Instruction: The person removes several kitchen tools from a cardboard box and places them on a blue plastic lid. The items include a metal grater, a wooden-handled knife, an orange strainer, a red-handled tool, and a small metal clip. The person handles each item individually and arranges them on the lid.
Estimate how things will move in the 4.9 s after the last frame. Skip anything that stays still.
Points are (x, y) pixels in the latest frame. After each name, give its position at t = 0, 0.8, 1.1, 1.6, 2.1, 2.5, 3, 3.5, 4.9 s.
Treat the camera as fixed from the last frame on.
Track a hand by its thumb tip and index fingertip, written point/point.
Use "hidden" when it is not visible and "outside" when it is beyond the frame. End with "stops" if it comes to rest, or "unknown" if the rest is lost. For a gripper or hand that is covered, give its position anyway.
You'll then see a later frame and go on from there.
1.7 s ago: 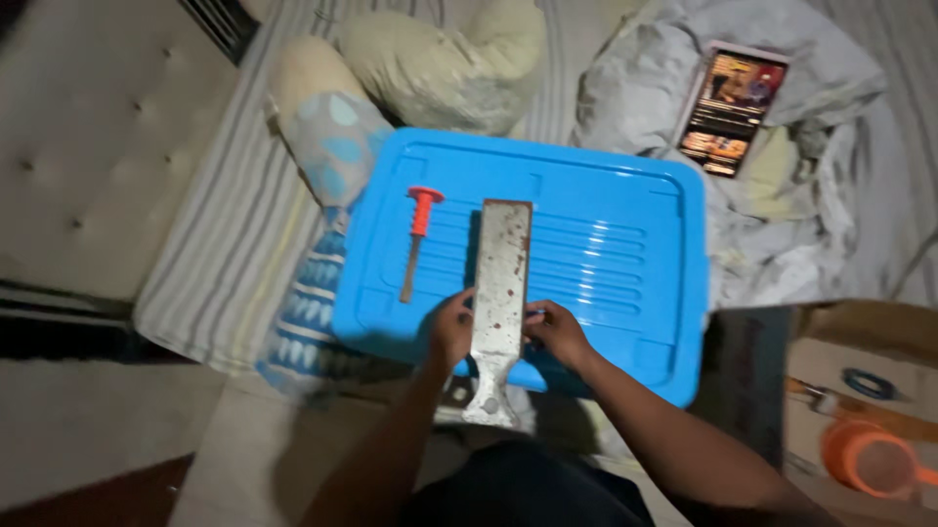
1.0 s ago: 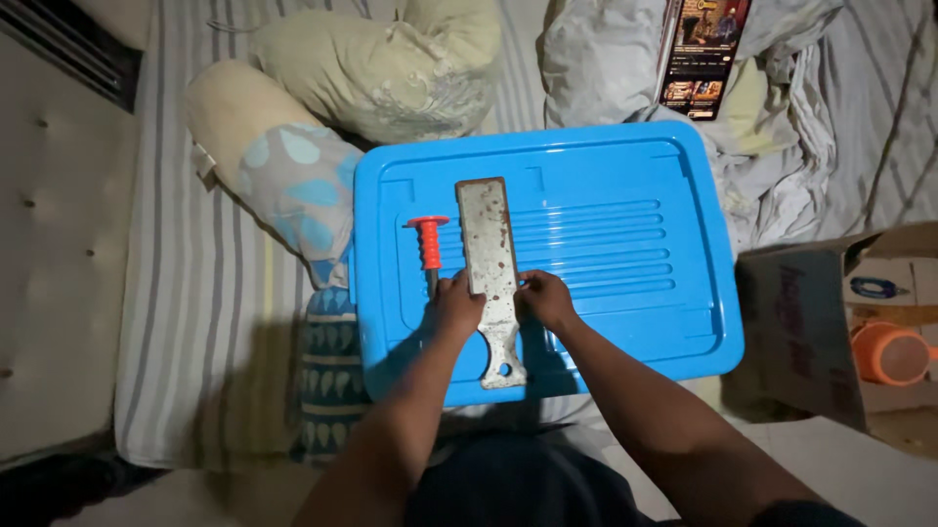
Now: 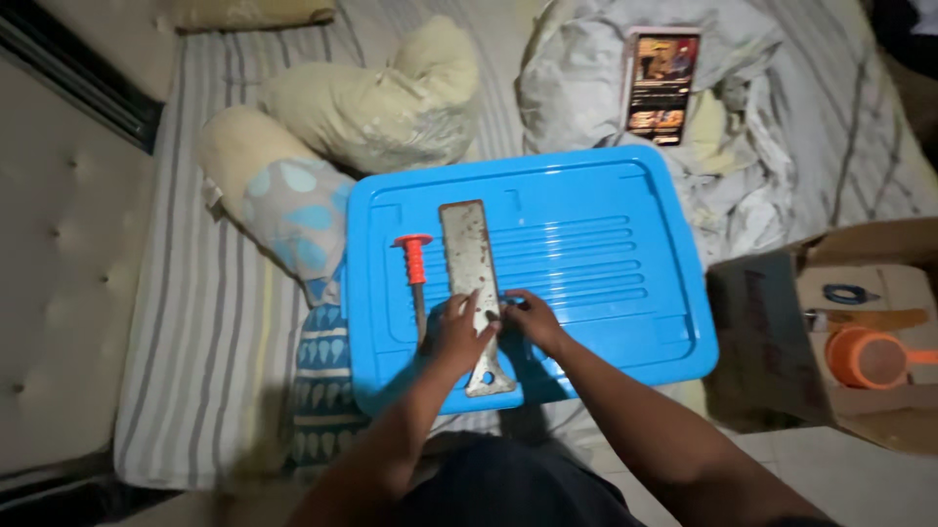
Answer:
flat rusty metal blade with handle: (473, 290) (509, 285) stops
left hand: (496, 325)/(477, 287) (687, 331)/(681, 311) (690, 291)/(709, 280) (754, 374)/(768, 352) (880, 446)/(926, 489) outside outside outside outside
right hand: (506, 307)/(504, 295) (727, 327)/(696, 294) (710, 384)/(723, 322) (748, 370)/(763, 332) (821, 503)/(892, 474) outside outside outside outside

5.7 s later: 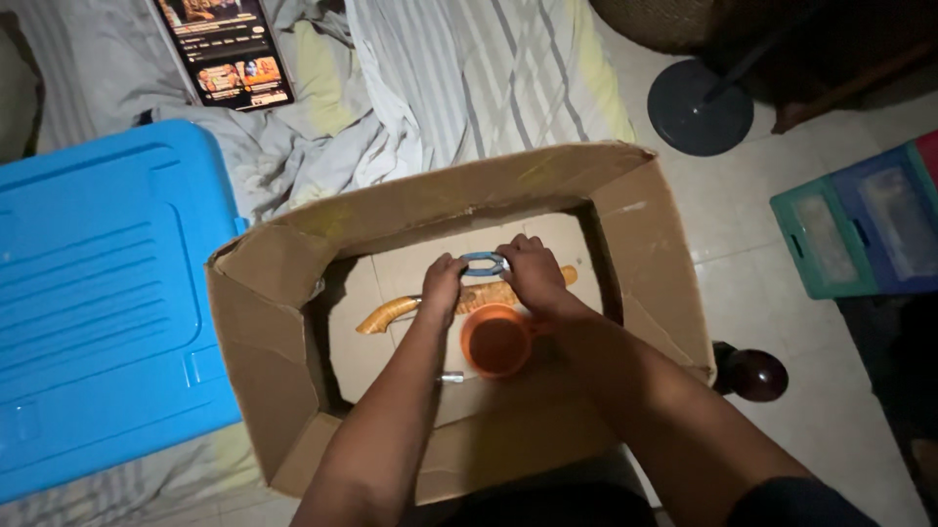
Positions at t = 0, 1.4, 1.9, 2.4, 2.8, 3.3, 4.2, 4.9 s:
small blue-handled pliers: (485, 263) (394, 394) (381, 396) (458, 387) (452, 392) (351, 443) outside (67, 438)
left hand: (461, 263)/(459, 262) (338, 420)/(362, 402) (323, 428)/(346, 408) (435, 450)/(446, 436) (457, 447)/(461, 423) (336, 488)/(334, 457) outside (13, 487)/(21, 456)
right hand: (504, 278)/(497, 252) (437, 413)/(427, 398) (410, 417)/(402, 422) (479, 381)/(456, 376) (469, 404)/(451, 394) (347, 466)/(334, 456) outside (16, 477)/(21, 442)

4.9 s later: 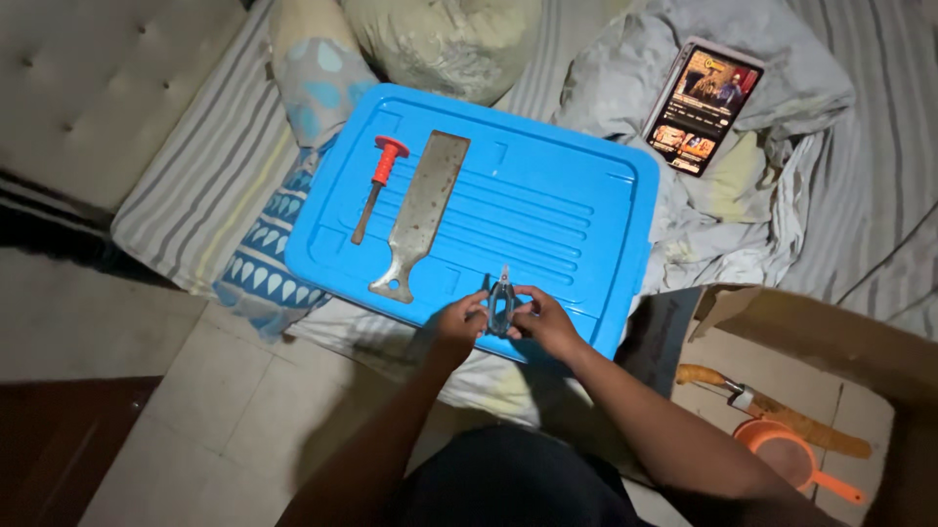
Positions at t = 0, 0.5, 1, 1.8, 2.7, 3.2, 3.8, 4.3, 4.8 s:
small blue-handled pliers: (501, 305) (476, 277) (466, 242) stops
left hand: (482, 317)/(486, 298) (464, 275)/(461, 260) (446, 235)/(446, 226) (440, 241)/(450, 210) (608, 305)/(621, 267) (586, 289)/(629, 310) (618, 385)/(663, 436) outside outside
right hand: (513, 316)/(512, 294) (480, 279)/(482, 265) (461, 243)/(474, 229) (456, 238)/(465, 225) (690, 306)/(627, 263) (524, 337)/(579, 292) (652, 512)/(699, 490) outside outside

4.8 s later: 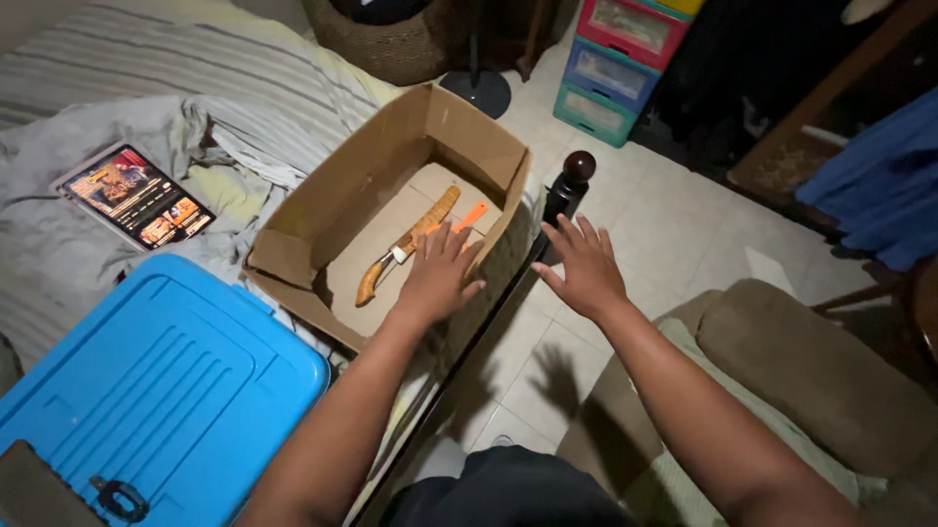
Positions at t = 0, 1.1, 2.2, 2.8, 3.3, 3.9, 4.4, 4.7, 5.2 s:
wooden-handled knife in sheath: (412, 242) (412, 242) (411, 244) (408, 222) (393, 214) (410, 234) (382, 261) (370, 268) (380, 260)
left hand: (481, 286)/(478, 242) (350, 186)/(348, 175) (365, 260)/(356, 248) (375, 231)/(362, 234) (359, 228)/(349, 235) (315, 249)/(315, 245) (348, 260)/(353, 251) (331, 265)/(342, 258) (352, 254)/(360, 247)
right hand: (536, 269)/(545, 225) (423, 158)/(421, 146) (432, 189)/(415, 185) (436, 156)/(412, 145) (443, 153)/(436, 158) (433, 186)/(422, 207) (409, 219)/(402, 239) (395, 231)/(384, 249) (400, 218)/(396, 234)

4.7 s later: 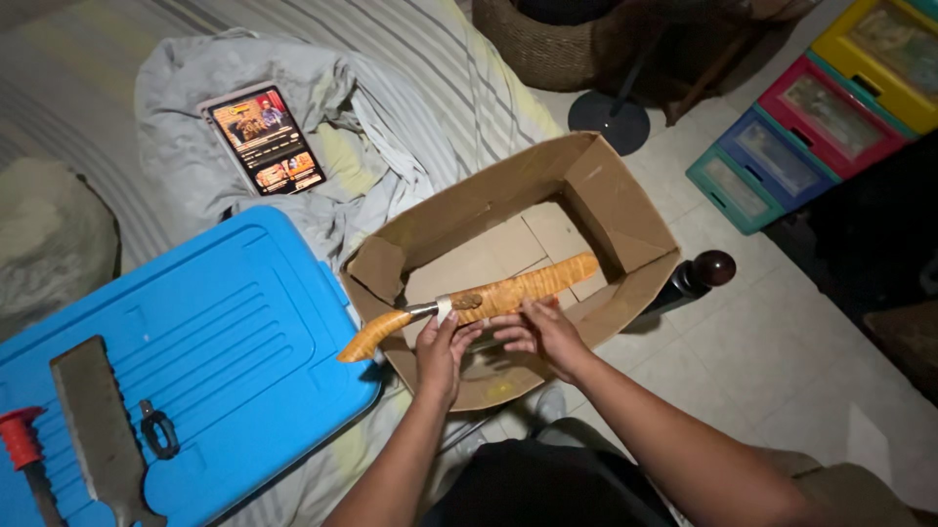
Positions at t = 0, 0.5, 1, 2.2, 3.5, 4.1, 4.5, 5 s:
wooden-handled knife in sheath: (472, 303) (485, 295) (533, 260) (418, 364) (278, 382) (257, 405) (230, 404) (218, 407)
left hand: (452, 314)/(463, 307) (474, 308)/(482, 301) (564, 293)/(556, 290) (413, 402)/(408, 390) (234, 425)/(238, 411) (202, 437)/(203, 428) (184, 441)/(173, 425) (156, 476)/(136, 428)
right hand: (526, 300)/(506, 311) (530, 282)/(520, 295) (578, 234)/(572, 246) (431, 368)/(418, 365) (253, 390)/(251, 385) (226, 410)/(219, 404) (187, 414)/(186, 392) (172, 418)/(167, 398)

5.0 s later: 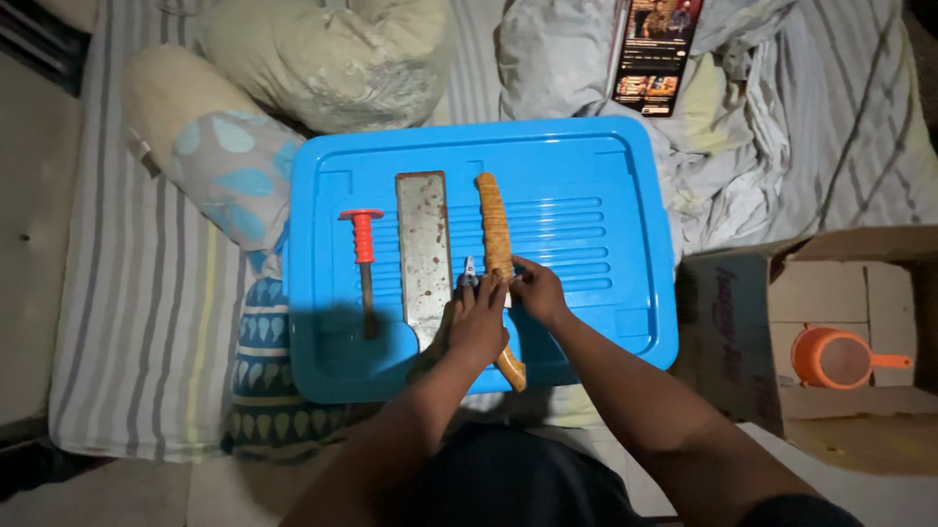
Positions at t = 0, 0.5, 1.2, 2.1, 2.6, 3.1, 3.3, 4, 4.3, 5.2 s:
left hand: (500, 331)/(503, 279) (505, 328)/(504, 278) (687, 362)/(696, 299) (736, 336)/(750, 307) (726, 347)/(733, 323) (911, 439)/outside outside outside outside/(935, 374) (842, 350)/(814, 340)
right hand: (514, 280)/(510, 257) (515, 280)/(515, 264) (723, 268)/(646, 258) (776, 356)/(759, 289) (718, 427)/(746, 367) (887, 513)/outside outside outside outside (936, 337)/(912, 333)

